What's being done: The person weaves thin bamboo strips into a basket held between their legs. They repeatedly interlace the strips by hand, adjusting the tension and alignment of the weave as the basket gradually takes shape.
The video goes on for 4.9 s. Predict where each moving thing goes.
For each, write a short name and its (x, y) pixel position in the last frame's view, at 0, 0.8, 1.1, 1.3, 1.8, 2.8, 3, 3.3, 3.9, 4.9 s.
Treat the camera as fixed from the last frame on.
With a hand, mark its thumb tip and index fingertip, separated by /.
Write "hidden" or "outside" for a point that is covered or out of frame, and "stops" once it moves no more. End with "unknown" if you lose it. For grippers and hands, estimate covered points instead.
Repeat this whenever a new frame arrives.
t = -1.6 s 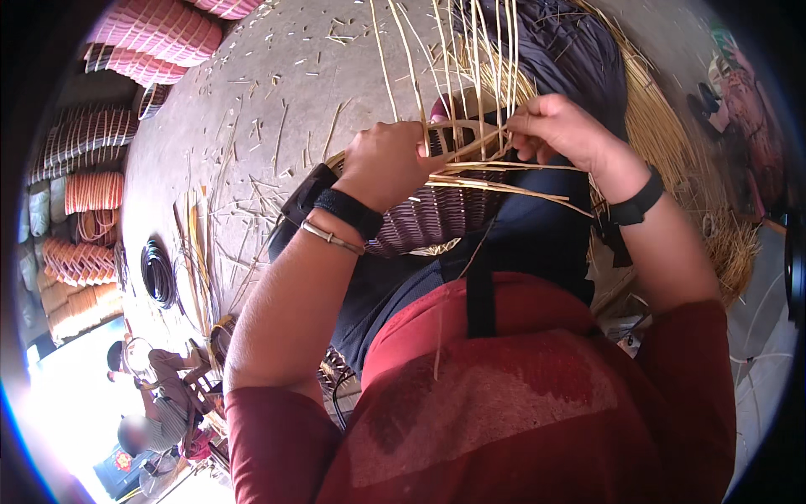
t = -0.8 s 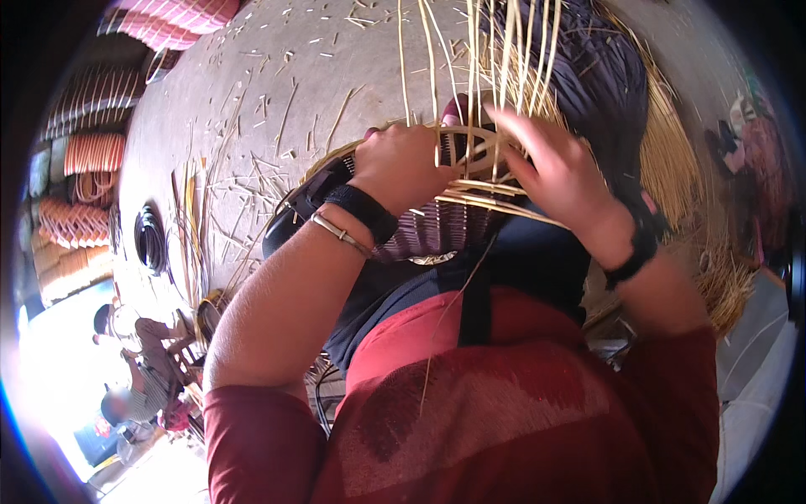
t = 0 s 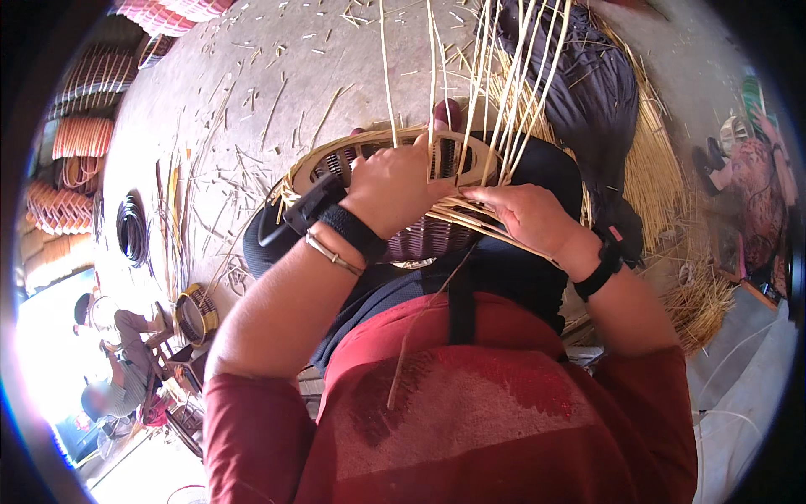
purple woven basket with pale bamboo strips: (409, 202) (391, 217) (387, 221) (382, 216) (365, 211) (376, 216) (367, 215) (364, 211) (346, 199) (351, 198)
left hand: (452, 190)/(422, 149) (389, 145)/(382, 134) (352, 186)/(347, 150) (386, 220)/(394, 182) (408, 210)/(406, 179) (399, 206)/(401, 179) (398, 207)/(400, 181) (403, 212)/(402, 181) (414, 221)/(409, 185) (419, 224)/(415, 186)
right hand: (489, 207)/(464, 193) (412, 199)/(400, 195) (435, 190)/(415, 181) (437, 194)/(415, 184) (333, 89)/(366, 78) (465, 187)/(446, 167) (451, 145)/(446, 142) (374, 67)/(370, 60) (298, 136)/(308, 119) (352, 124)/(360, 115)

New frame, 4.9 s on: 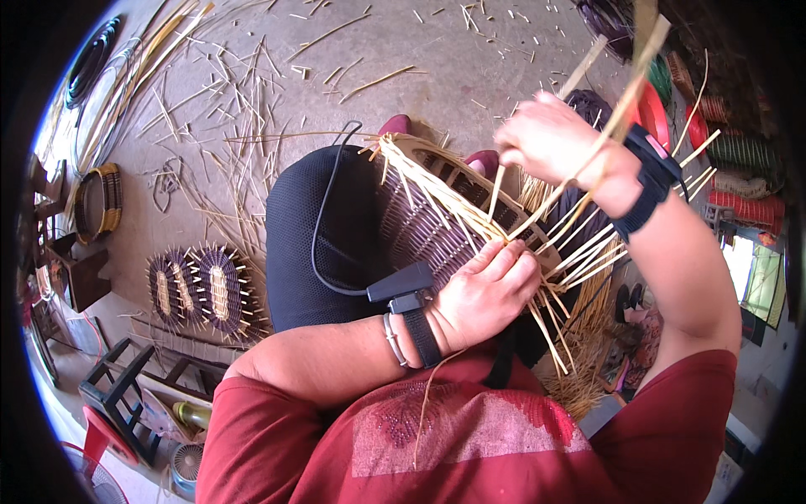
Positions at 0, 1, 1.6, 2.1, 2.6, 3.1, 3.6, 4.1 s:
purple woven basket with pale bamboo strips: (451, 220) (472, 240) (482, 251) (491, 272) (491, 272) (495, 268) stops
left hand: (517, 293)/(536, 264) (506, 282)/(531, 257) (504, 267)/(521, 255) (510, 248)/(517, 242) (507, 240)/(513, 236) (515, 249)/(513, 236) (508, 253)/(508, 232) (503, 245)/(497, 223)
right hand: (504, 160)/(513, 158) (574, 252)/(569, 243) (536, 297)/(533, 270) (527, 299)/(521, 271) (526, 336)/(537, 330) (571, 282)/(574, 278) (589, 256)/(589, 256) (565, 190)/(583, 164)

